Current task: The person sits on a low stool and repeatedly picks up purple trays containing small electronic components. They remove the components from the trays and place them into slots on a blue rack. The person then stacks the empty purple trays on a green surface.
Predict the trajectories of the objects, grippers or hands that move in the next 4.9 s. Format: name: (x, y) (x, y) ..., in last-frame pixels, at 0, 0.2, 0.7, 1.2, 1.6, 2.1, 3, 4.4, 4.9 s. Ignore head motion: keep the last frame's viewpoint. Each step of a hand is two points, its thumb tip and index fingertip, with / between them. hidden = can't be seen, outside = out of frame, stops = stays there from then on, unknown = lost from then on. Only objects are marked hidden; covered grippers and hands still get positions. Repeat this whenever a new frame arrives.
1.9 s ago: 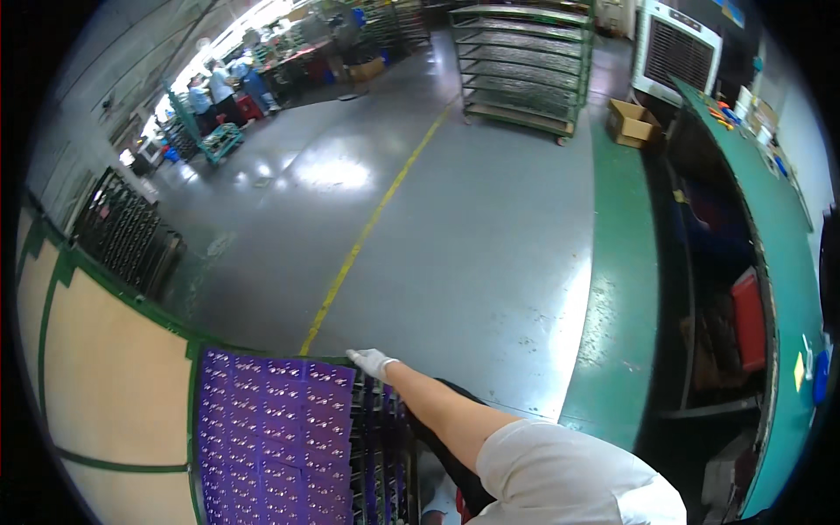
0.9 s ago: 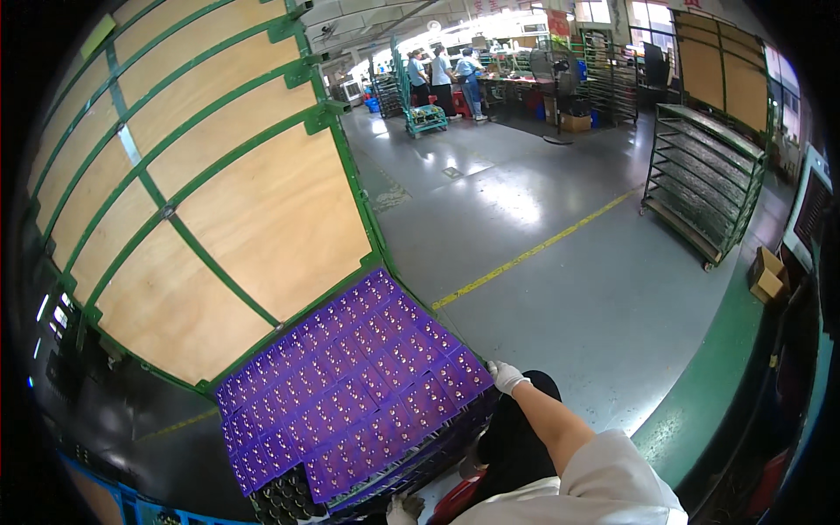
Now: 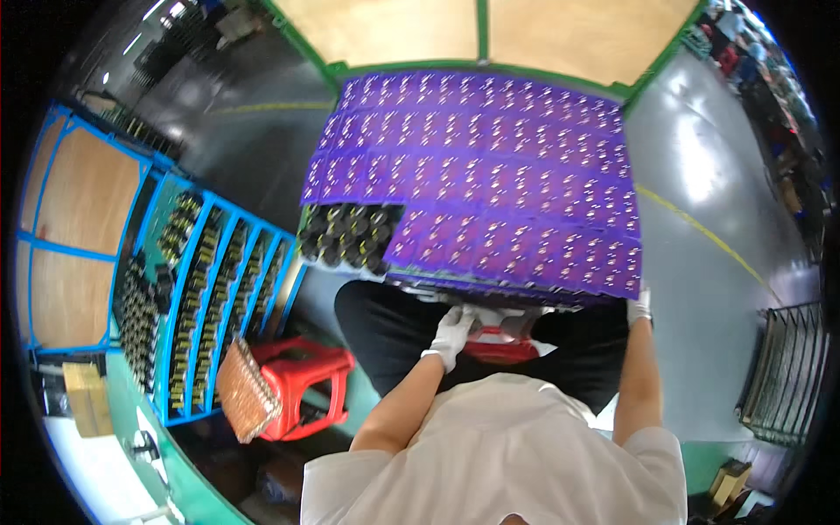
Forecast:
pair of purple circuit boards: (420, 240) (420, 240) (423, 239) (418, 238) (453, 289) (494, 331) (500, 323) stops
left hand: (469, 309)/(470, 313) (427, 298)/(427, 293) (439, 250)/(412, 239) (437, 263)/(421, 237) (436, 301)/(442, 277) (503, 382)/(513, 361) (505, 368)/(518, 350) (505, 365)/(511, 344) (508, 362)/(500, 331)
right hand: (632, 276)/(626, 273) (640, 276)/(636, 273) (649, 302)/(651, 299) (555, 326)/(553, 317) (518, 270)/(478, 263) (558, 295)/(500, 286) (567, 291)/(528, 277) (561, 288)/(532, 279) (561, 290)/(521, 277)

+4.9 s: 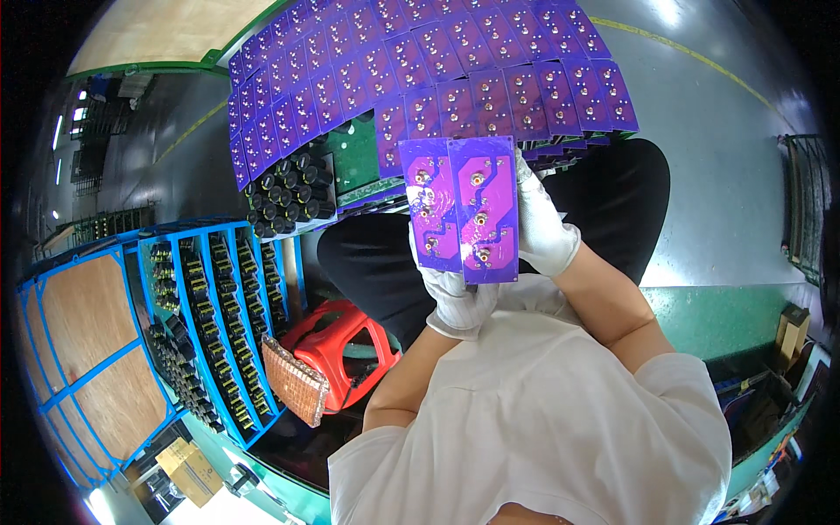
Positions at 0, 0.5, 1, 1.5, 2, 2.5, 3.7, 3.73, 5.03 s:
pair of purple circuit boards: (463, 207) (459, 205) (392, 216) (356, 202) (361, 169) (349, 165) stops
pair of purple circuit boards: (406, 125) (406, 125) (406, 125) (406, 125) (406, 125) (410, 131) (402, 123) (402, 123) (391, 172)
left hand: (494, 256)/(458, 225) (500, 261)/(477, 224) (419, 243)/(376, 220) (351, 187)/(345, 180) (345, 124)/(326, 129) (453, 183)/(414, 162) (444, 141)/(407, 129) (443, 142)/(405, 130) (447, 198)/(390, 183)
right hand: (515, 145)/(461, 149) (506, 150)/(461, 154) (454, 204)/(413, 208) (459, 204)/(424, 215) (485, 192)/(452, 204) (474, 197)/(451, 201) (458, 175)/(459, 162) (460, 174)/(461, 161) (478, 154)/(436, 160)

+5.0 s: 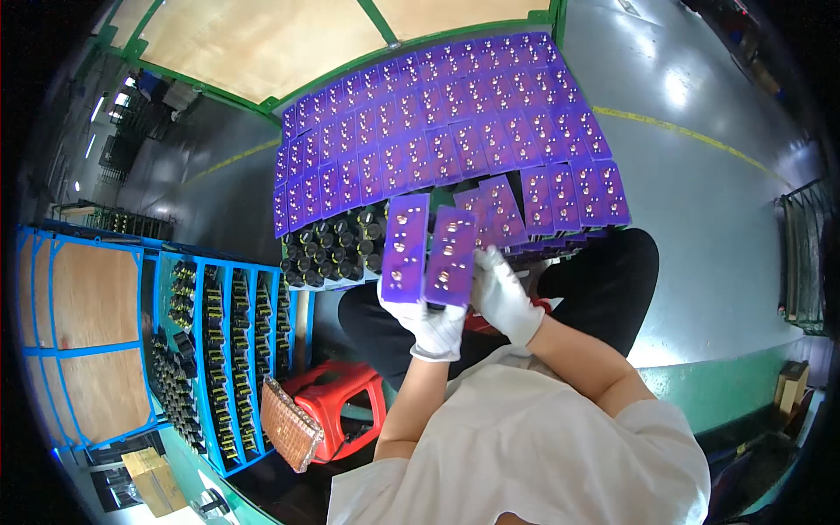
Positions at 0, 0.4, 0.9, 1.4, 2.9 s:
pair of purple circuit boards: (428, 252) (492, 289) (502, 308) (500, 296) (489, 282)
left hand: (466, 278)/(422, 260) (509, 333)/(498, 302) (492, 334)/(493, 310) (485, 325)/(488, 307) (505, 328)/(505, 305)
right hand: (494, 244)/(459, 245) (544, 243)/(480, 245) (556, 249)/(497, 253) (546, 247)/(496, 249) (539, 242)/(504, 239)

